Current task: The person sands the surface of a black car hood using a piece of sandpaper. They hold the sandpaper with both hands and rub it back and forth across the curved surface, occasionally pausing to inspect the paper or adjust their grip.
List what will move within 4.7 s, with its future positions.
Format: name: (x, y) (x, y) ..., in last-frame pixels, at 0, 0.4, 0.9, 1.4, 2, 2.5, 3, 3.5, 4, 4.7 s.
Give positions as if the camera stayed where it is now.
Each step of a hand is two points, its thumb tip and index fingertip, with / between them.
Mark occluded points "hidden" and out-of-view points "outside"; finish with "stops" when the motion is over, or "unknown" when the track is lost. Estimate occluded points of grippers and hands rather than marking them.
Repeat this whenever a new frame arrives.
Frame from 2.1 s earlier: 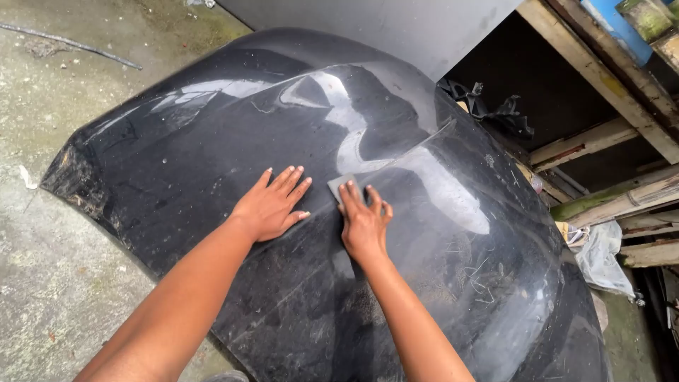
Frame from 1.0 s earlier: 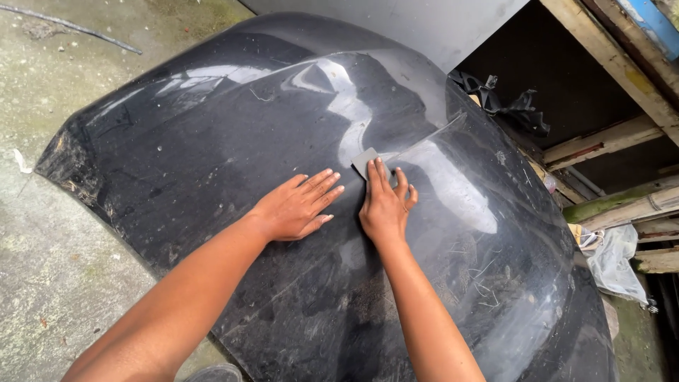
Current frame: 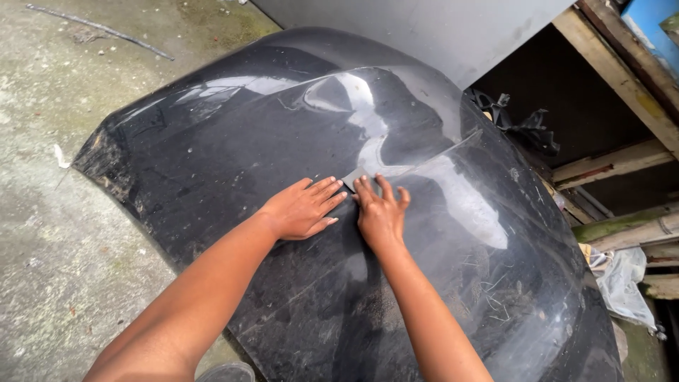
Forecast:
folded gray sandpaper: (359, 183) (351, 183) (293, 186) (198, 193) (246, 207) (277, 227) (321, 213) (301, 223) (311, 220) (335, 217)
left hand: (333, 221)/(343, 194) (326, 201)/(327, 178) (194, 219)/(194, 186) (169, 263)/(174, 230) (161, 263)/(184, 223) (195, 257)/(213, 221) (191, 249)/(195, 206) (208, 261)/(218, 216) (249, 283)/(282, 260) (271, 263)/(305, 242)
right hand: (355, 194)/(356, 181) (350, 196)/(352, 184) (285, 197)/(291, 186) (193, 207)/(193, 192) (255, 207)/(249, 202) (294, 219)/(281, 221) (328, 225)/(326, 211) (293, 240)/(297, 223) (309, 238)/(314, 218) (330, 236)/(338, 218)

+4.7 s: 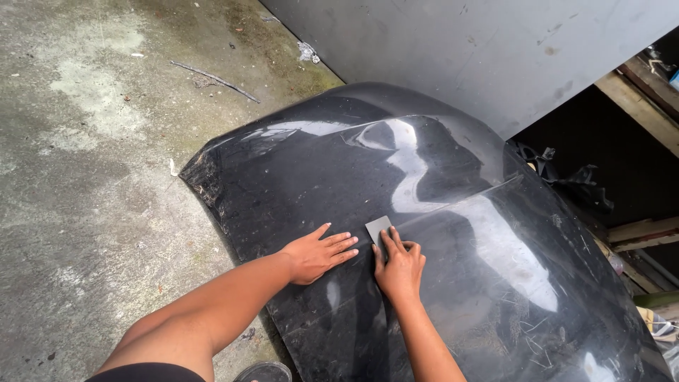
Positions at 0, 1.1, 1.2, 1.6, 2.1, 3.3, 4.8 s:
folded gray sandpaper: (381, 232) (398, 228) (397, 228) (397, 228) (409, 223) (442, 210) (416, 222)
left hand: (322, 266)/(353, 252) (360, 274)/(376, 249) (361, 273)/(377, 248) (362, 266)/(377, 241) (364, 262)/(380, 237) (385, 255)/(397, 231) (378, 254)/(390, 226)
right hand: (375, 249)/(384, 234) (388, 247)/(398, 228) (388, 248)/(399, 228) (391, 248)/(399, 228) (405, 239)/(413, 222) (456, 219)/(448, 215) (432, 237)/(425, 207)

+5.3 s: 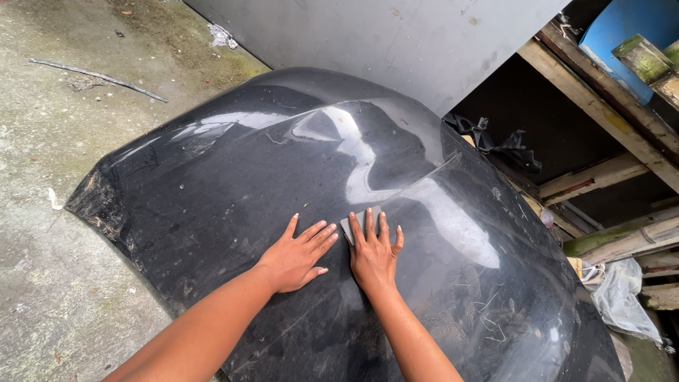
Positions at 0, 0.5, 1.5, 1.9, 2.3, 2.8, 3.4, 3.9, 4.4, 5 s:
folded gray sandpaper: (356, 226) (363, 225) (367, 225) (366, 224) (368, 222) (395, 201) (391, 203) (380, 207) (363, 248) (364, 285)
left hand: (324, 269)/(335, 236) (325, 272)/(333, 237) (327, 272)/(332, 238) (327, 273)/(332, 237) (336, 268)/(341, 232) (350, 260)/(353, 227) (351, 254)/(355, 224) (339, 273)/(341, 253) (340, 259)/(335, 243) (353, 310)/(355, 269)
right hand: (351, 237)/(352, 214) (348, 239)/(358, 217) (357, 237)/(358, 215) (356, 236)/(357, 214) (359, 232)/(364, 210) (388, 207)/(393, 191) (383, 212)/(384, 195) (371, 217)/(368, 202) (380, 246)/(365, 236) (390, 281)/(369, 263)

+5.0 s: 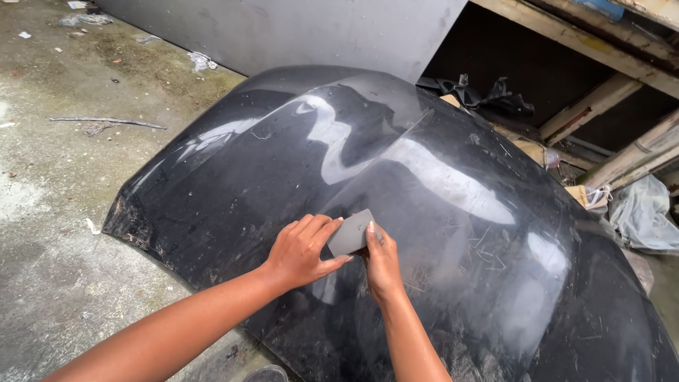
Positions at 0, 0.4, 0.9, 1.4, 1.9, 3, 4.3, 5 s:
folded gray sandpaper: (351, 233) (354, 235) (354, 239) (354, 243) (356, 245) (353, 249) (352, 242) (346, 253)
left hand: (346, 256)/(341, 221) (342, 256)/(342, 221) (344, 261)/(344, 227) (347, 266)/(345, 232) (350, 268)/(348, 234) (340, 253)/(341, 246) (331, 249)/(332, 243) (331, 251)/(332, 248)
right hand: (370, 224)/(355, 216) (363, 238)/(363, 218) (367, 230)/(357, 226) (361, 236)/(356, 227) (371, 233)/(361, 224) (366, 247)/(366, 220) (374, 237)/(373, 224) (345, 249)/(351, 233)

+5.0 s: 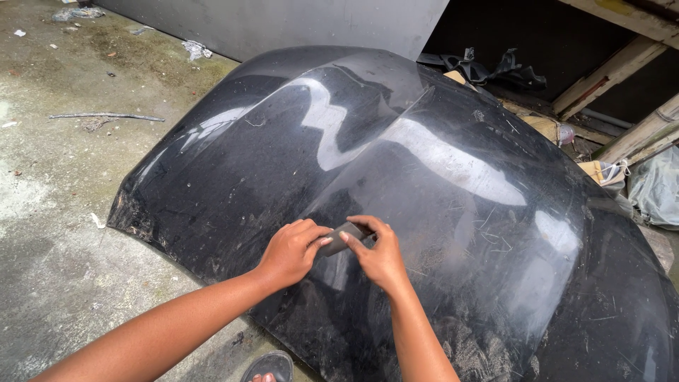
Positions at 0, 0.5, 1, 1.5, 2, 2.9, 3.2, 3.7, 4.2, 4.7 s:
folded gray sandpaper: (343, 239) (337, 250) (340, 241) (338, 245) (336, 247) (341, 223) (339, 203) (329, 195) (322, 208) (315, 208)
left hand: (327, 237)/(328, 234) (315, 246)/(312, 245) (323, 244)/(322, 224) (322, 264)/(327, 227) (322, 266)/(324, 232) (315, 267)/(306, 219) (301, 269)/(291, 229) (302, 263)/(295, 219) (288, 247)/(289, 218) (283, 243)/(285, 218)
right hand: (342, 235)/(348, 218) (337, 242)/(338, 246) (350, 229)/(349, 235) (343, 233)/(340, 227) (341, 235)/(337, 231) (342, 226)/(345, 226) (339, 210)/(342, 209) (315, 214)/(314, 188) (312, 226)/(308, 203) (306, 227)/(305, 204)

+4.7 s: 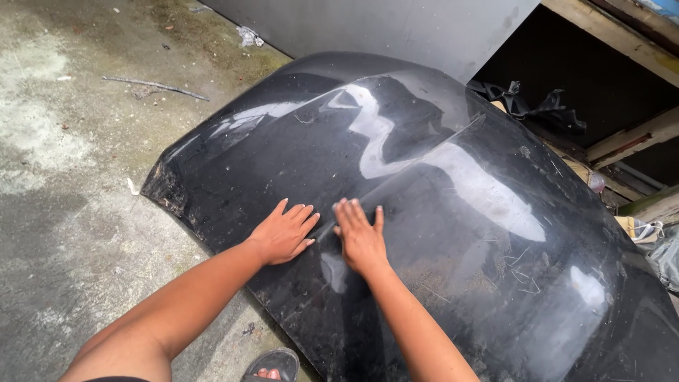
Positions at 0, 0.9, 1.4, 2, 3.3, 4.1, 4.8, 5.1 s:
folded gray sandpaper: (348, 212) (358, 202) (373, 194) (424, 149) (472, 113) (431, 151) (457, 162) (472, 152)
left hand: (311, 241)/(316, 216) (316, 248)/(324, 223) (325, 252)/(333, 225) (337, 247)/(341, 220) (421, 172)/(414, 147) (398, 193)/(394, 168) (424, 187)/(417, 171) (448, 169)/(441, 159)
right hand: (336, 229)/(338, 206) (348, 218)/(348, 198) (361, 209)/(364, 187) (411, 155)/(419, 140) (461, 111)/(472, 107) (420, 160)/(423, 145) (445, 168)/(454, 155) (456, 157)/(472, 145)

